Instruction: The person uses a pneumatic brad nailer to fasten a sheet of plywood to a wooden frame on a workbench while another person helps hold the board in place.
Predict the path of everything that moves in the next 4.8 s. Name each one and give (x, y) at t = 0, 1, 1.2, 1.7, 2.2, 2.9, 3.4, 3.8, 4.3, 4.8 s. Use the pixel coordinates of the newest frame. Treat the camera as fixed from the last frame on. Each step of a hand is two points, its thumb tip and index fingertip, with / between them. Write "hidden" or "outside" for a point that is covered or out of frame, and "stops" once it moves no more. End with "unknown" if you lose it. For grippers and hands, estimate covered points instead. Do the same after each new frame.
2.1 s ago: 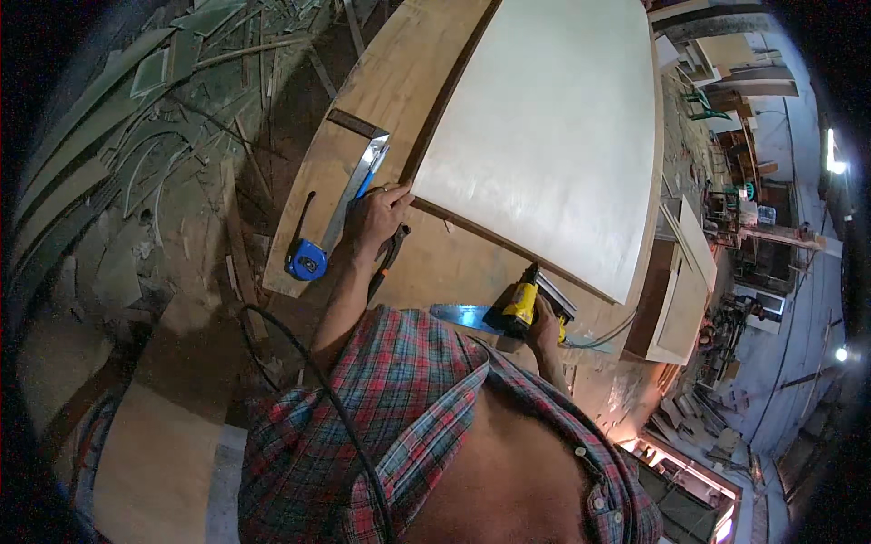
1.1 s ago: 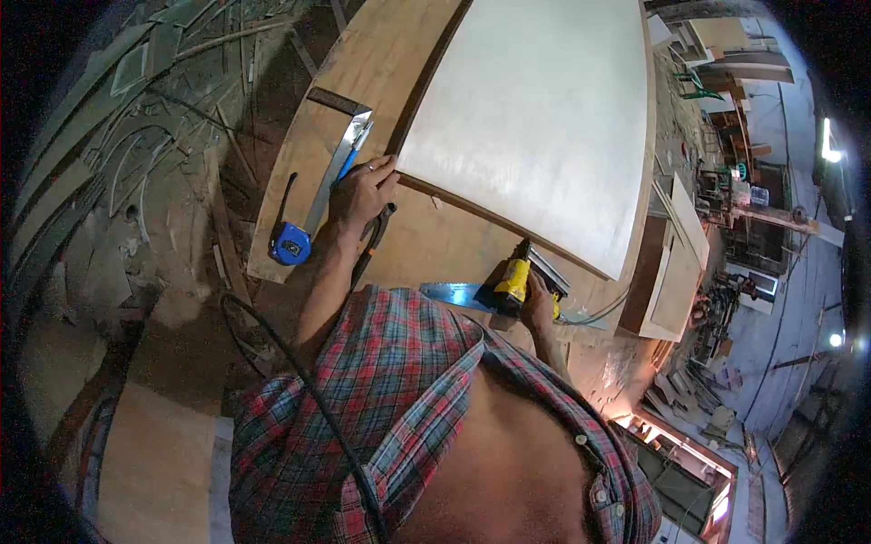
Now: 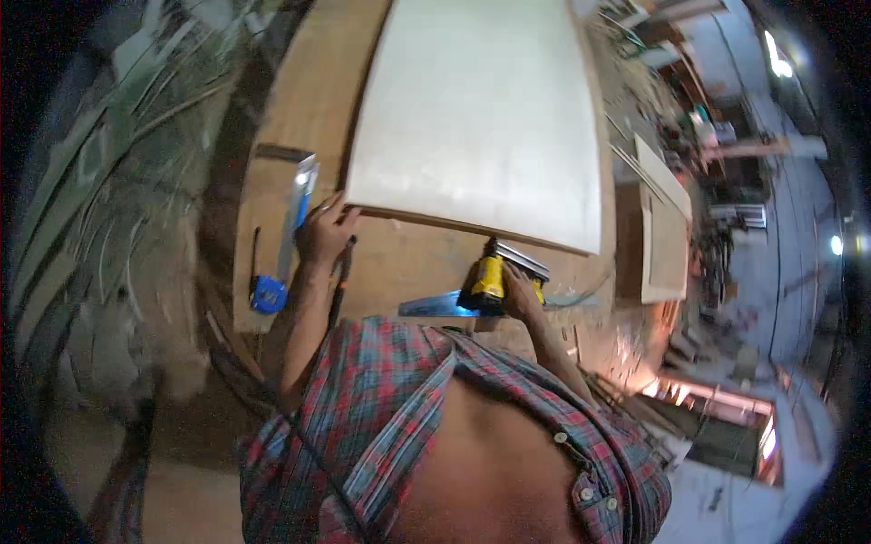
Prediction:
large white plywood sheet: (476, 95) (482, 100) (511, 119) (511, 80) (524, 65) (475, 102) (457, 125) (445, 118) (440, 135) (451, 143)
left hand: (360, 204)/(349, 185) (332, 188)/(328, 178) (329, 185)/(318, 184) (347, 177)/(336, 187) (325, 184)/(317, 192) (321, 196)/(313, 184) (344, 197)/(339, 177) (346, 200)/(343, 180) (338, 204)/(330, 194) (334, 207)/(328, 192)
right hand: (499, 293)/(502, 258) (600, 219)/(600, 219) (590, 240)/(584, 238) (586, 251)/(583, 248) (576, 243)/(574, 238) (578, 237)/(576, 238) (528, 210)/(529, 196) (368, 137)/(361, 126) (347, 168)/(337, 156) (345, 166)/(336, 157)

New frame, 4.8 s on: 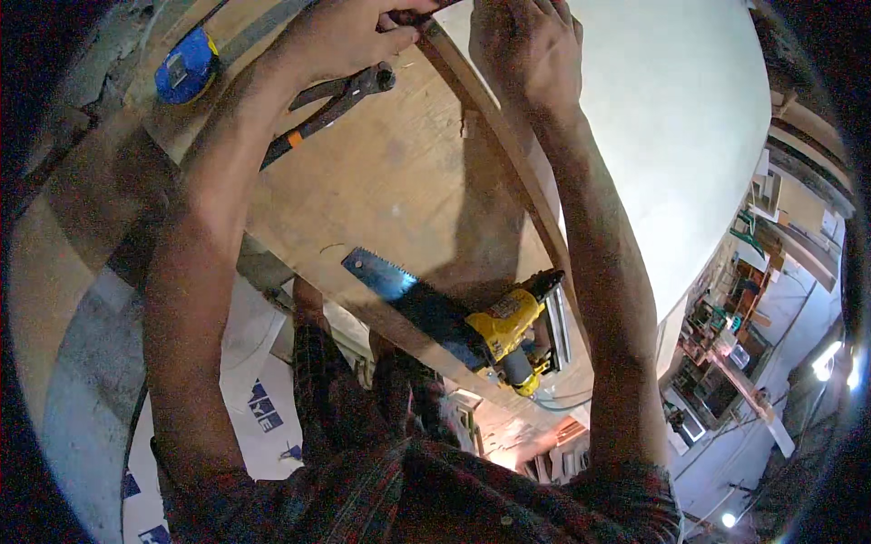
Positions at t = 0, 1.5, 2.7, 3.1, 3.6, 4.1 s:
large white plywood sheet: (664, 129) (681, 137) (666, 101) (660, 98) (655, 86) (663, 83)
left hand: (415, 36)/(426, 17) (455, 57)/outside (448, 44)/outside (457, 57)/(444, 8) (452, 59)/(438, 11) (456, 60)/(440, 14)
right hand: outside outside outside outside outside/(501, 2) outside

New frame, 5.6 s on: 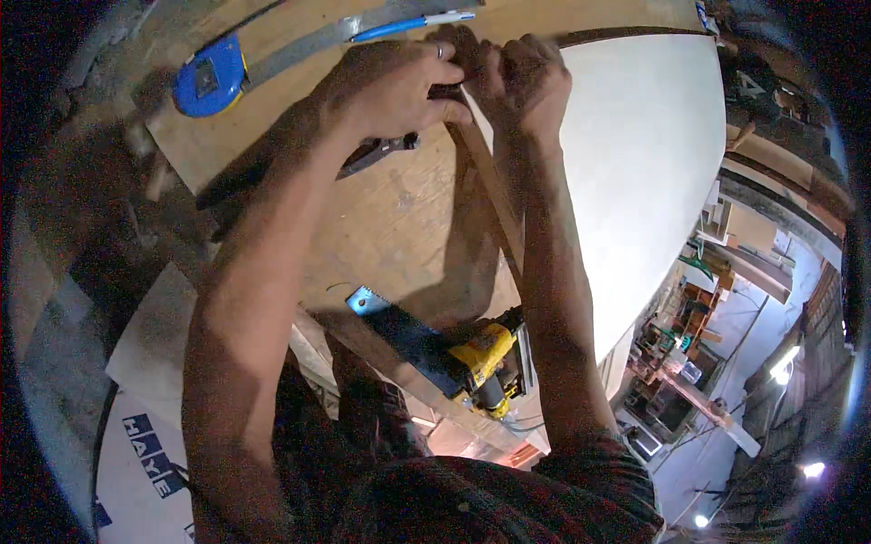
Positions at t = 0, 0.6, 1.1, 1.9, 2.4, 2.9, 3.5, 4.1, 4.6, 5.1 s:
yellow pneumatic brad nailer: (490, 362) (490, 362) (490, 362) (490, 362) (490, 362) (490, 362) (490, 362) (490, 362) (490, 362) (493, 380)
large white plywood sheet: (637, 152) (669, 143) (651, 94) (666, 111) (660, 149) (586, 182) (607, 194) (610, 182) (583, 211) (596, 236)
left hand: (454, 111)/(445, 80) (455, 116)/(434, 84) (464, 131)/(452, 93) (479, 121)/(458, 104) (472, 115)/(466, 88) (479, 106)/(477, 75) (565, 96)/(566, 68) (577, 88)/(573, 69) (538, 87)/(521, 61) (447, 130)/(447, 106)
right hand: (481, 46)/(495, 59) (485, 55)/(491, 60) (525, 59)/(523, 64) (539, 70)/(531, 73) (576, 215)/(585, 213) (573, 365)/(561, 373) (565, 401)/(558, 411) (559, 393)/(557, 401) (555, 363)/(561, 362) (448, 391)/(493, 366)

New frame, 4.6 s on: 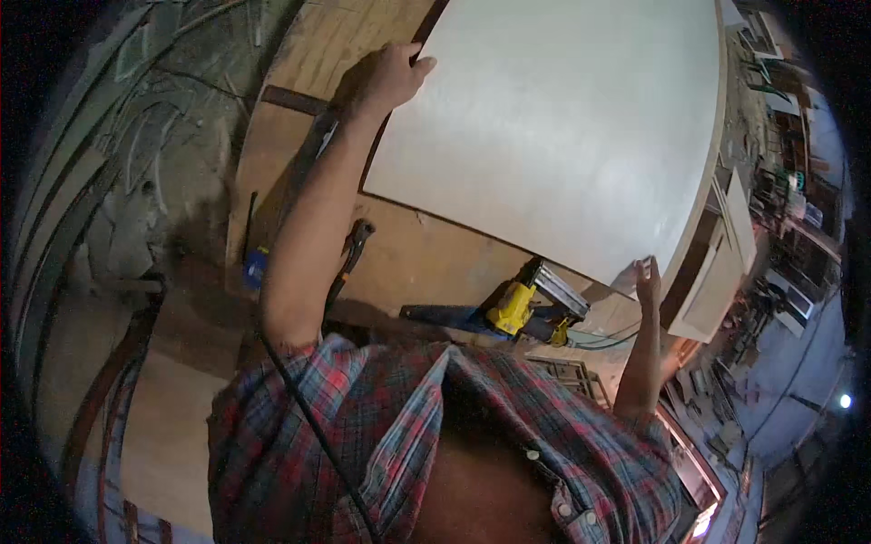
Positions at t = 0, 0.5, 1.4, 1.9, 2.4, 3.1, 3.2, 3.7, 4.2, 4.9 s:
yellow pneumatic brad nailer: (533, 305) (531, 302) (475, 192) (461, 178) (452, 177) (461, 154) (451, 156) (452, 160) (444, 158) (454, 149)
large white plywood sheet: (565, 116) (569, 142) (610, 88) (611, 86) (605, 94) (610, 87) (600, 75) (603, 75) (584, 70) (602, 72)
left hand: (429, 64)/(408, 49) (388, 153)/(381, 131) (428, 128)/(419, 121) (431, 127)/(416, 124) (425, 127)/(417, 120) (420, 119)/(409, 115) (417, 120)/(406, 118) (409, 109)/(400, 105) (391, 119)/(382, 115) (377, 118)/(371, 107)
right hand: (632, 258)/(641, 254) (522, 318)/(546, 287) (503, 208)/(502, 195) (491, 193)/(487, 178) (479, 189)/(481, 175) (479, 167)/(469, 155) (472, 170)/(467, 160) (473, 173)/(466, 162) (475, 165)/(470, 155) (474, 161)/(472, 154)

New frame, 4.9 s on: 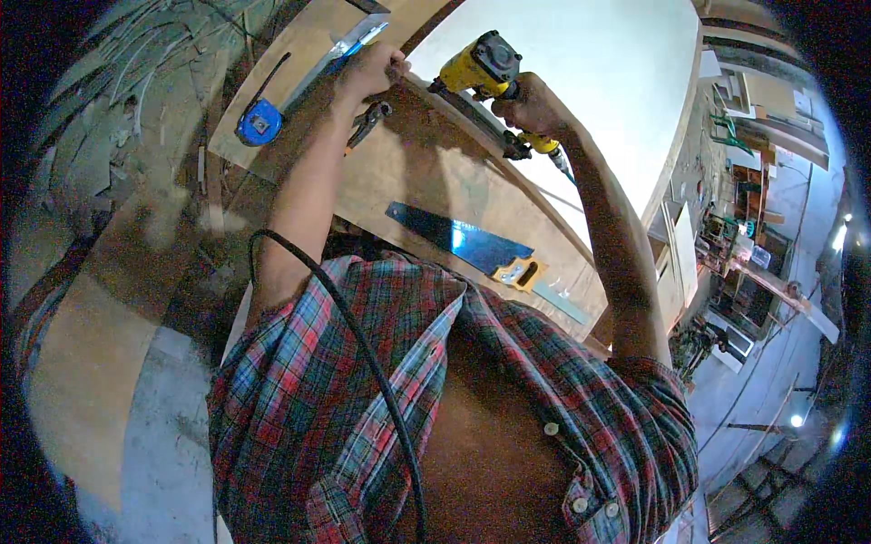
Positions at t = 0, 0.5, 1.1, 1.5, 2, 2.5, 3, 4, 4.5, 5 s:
yellow pneumatic brad nailer: (490, 83) (481, 86) (480, 81) (490, 86) (485, 80) (486, 91) (509, 108) (497, 210) (482, 216) (481, 207)
large white plywood sheet: (599, 71) (596, 71) (598, 65) (594, 59) (597, 61) (594, 63) (588, 56) (646, 100) stops
left hand: (406, 68)/(402, 59) (407, 65)/(393, 67) (403, 56)/(385, 60) (402, 50)/(388, 54) (405, 55)/(388, 62) (406, 58)/(393, 60) (396, 59)/(385, 50) (391, 99)/(377, 44) (411, 104)/(400, 92) (409, 96)/(397, 94)
right hand: (495, 105)/(492, 102) (484, 106)/(479, 96) (483, 103)/(482, 91) (498, 110)/(495, 100) (496, 102)/(492, 93) (488, 109)/(496, 105) (499, 134)/(512, 124) (498, 218)/(501, 186) (481, 221)/(480, 190) (483, 221)/(481, 191)

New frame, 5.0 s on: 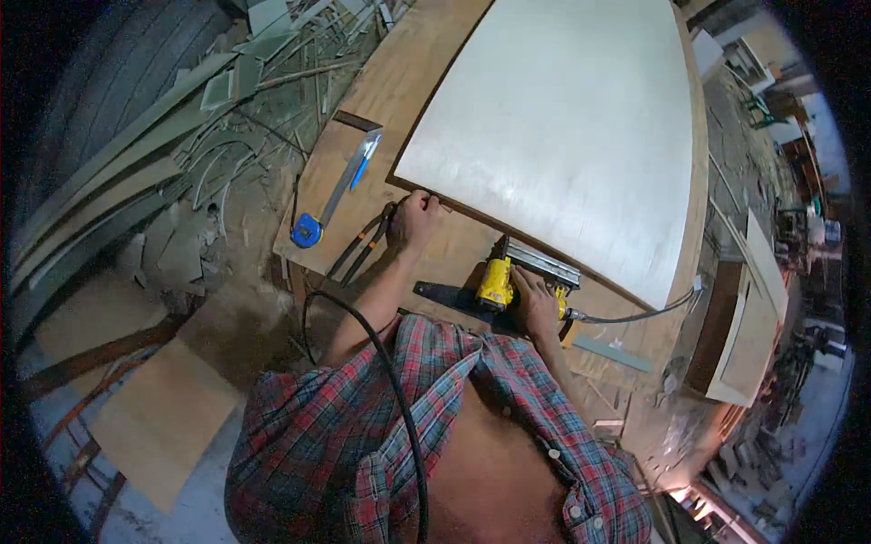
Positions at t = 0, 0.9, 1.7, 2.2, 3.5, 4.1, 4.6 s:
yellow pneumatic brad nailer: (519, 280) (529, 283) (456, 157) (455, 154) (492, 173) (512, 183) (534, 197)
left hand: (435, 195)/(427, 195) (442, 195)/(436, 196) (417, 206)/(399, 182) (416, 207)/(398, 185) (405, 201)/(392, 174) (401, 186)/(392, 172) (404, 187)/(394, 175)
right hand: (523, 292)/(515, 265) (532, 296)/(523, 264) (463, 174)/(464, 166) (466, 171)/(458, 165) (502, 193)/(493, 182) (507, 206)/(515, 197) (538, 216)/(535, 204)

